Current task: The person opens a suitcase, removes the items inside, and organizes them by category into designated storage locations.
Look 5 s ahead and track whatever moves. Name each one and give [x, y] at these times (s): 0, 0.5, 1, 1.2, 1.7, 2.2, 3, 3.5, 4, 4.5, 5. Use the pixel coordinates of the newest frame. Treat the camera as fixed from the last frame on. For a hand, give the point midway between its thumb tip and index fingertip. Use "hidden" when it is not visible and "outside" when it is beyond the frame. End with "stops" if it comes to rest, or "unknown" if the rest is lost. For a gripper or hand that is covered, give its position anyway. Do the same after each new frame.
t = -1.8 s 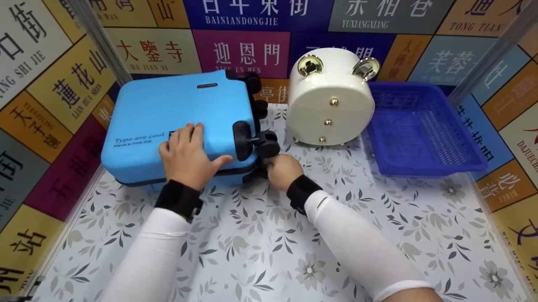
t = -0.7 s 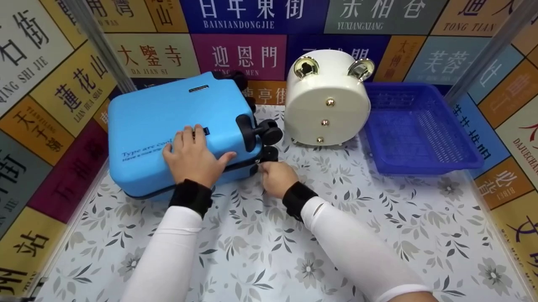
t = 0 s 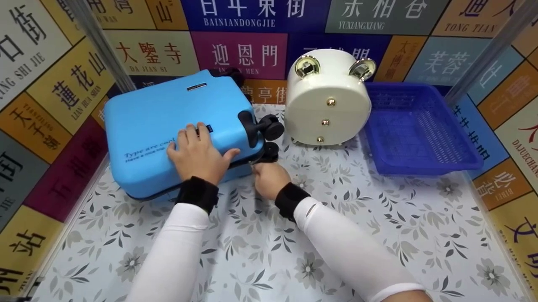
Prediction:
left hand: [225, 132] [225, 132] [229, 128] [248, 125] [262, 125] [261, 129] [247, 153] [232, 166] [244, 168] [218, 179] [197, 182]
right hand: [260, 170] [257, 174] [276, 160] [298, 152] [309, 152] [312, 155] [311, 156] [313, 158] [310, 157] [311, 157] [316, 156]

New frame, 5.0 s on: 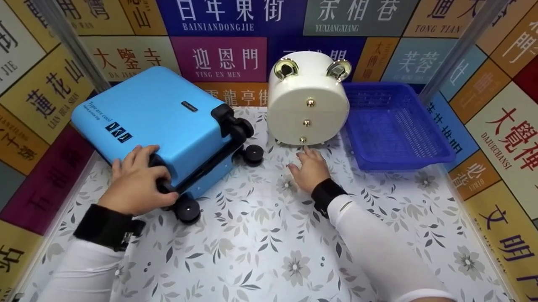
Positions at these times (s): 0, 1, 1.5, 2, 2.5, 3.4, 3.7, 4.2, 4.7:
blue wheeled suitcase: [156, 133] [156, 128] [160, 130] [164, 132] [182, 131] [189, 132] [191, 134] [190, 128] [191, 125]
left hand: [180, 186] [243, 120] [245, 125] [245, 135] [248, 154] [248, 163] [246, 169] [244, 163] [244, 155]

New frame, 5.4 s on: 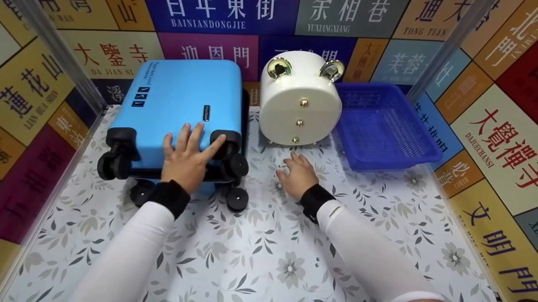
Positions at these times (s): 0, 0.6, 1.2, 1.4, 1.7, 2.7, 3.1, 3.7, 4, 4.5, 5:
blue wheeled suitcase: [181, 124] [180, 125] [175, 120] [173, 118] [168, 116] [146, 113] [131, 116] [134, 123] [138, 124] [147, 129] [153, 131]
left hand: [220, 145] [217, 143] [204, 136] [197, 134] [183, 125] [82, 121] [61, 144] [67, 162] [73, 162] [90, 165] [106, 163]
right hand: [286, 162] [283, 165] [286, 165] [289, 164] [290, 161] [292, 164] [294, 162] [301, 160] [301, 160] [304, 161] [308, 160]

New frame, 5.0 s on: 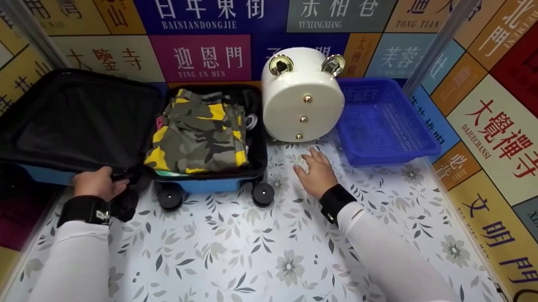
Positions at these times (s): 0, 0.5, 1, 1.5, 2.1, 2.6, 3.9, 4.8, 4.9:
left hand: [102, 168] [114, 166] [125, 150] [175, 139] [181, 140] [180, 137] [183, 150] [193, 148] [194, 149]
right hand: [304, 158] [304, 158] [292, 149] [254, 132] [249, 136] [242, 140] stops

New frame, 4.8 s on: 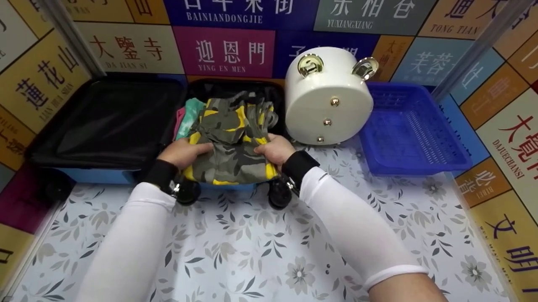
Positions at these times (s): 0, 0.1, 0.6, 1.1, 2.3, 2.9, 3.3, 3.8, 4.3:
gray and yellow camouflage garment: [232, 141] [232, 139] [243, 127] [273, 110] [439, 83] [421, 110] [402, 122] [405, 126] [402, 128]
left hand: [210, 144] [211, 145] [223, 134] [247, 122] [233, 138] unknown
right hand: [259, 141] [260, 141] [274, 132] [307, 120] [475, 87] [453, 102] [426, 111] [438, 124] [428, 143]

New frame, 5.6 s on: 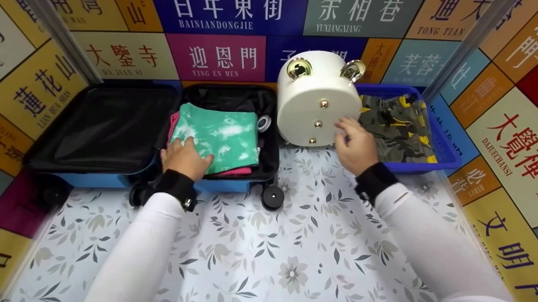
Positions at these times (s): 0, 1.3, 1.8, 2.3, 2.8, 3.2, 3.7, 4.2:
left hand: [207, 142] [190, 144] [189, 148] [188, 146] [191, 141] [189, 140] [197, 138] [199, 143]
right hand: [342, 123] [254, 139] [254, 139] [252, 138] [252, 141] [253, 140] [250, 140] [249, 141]

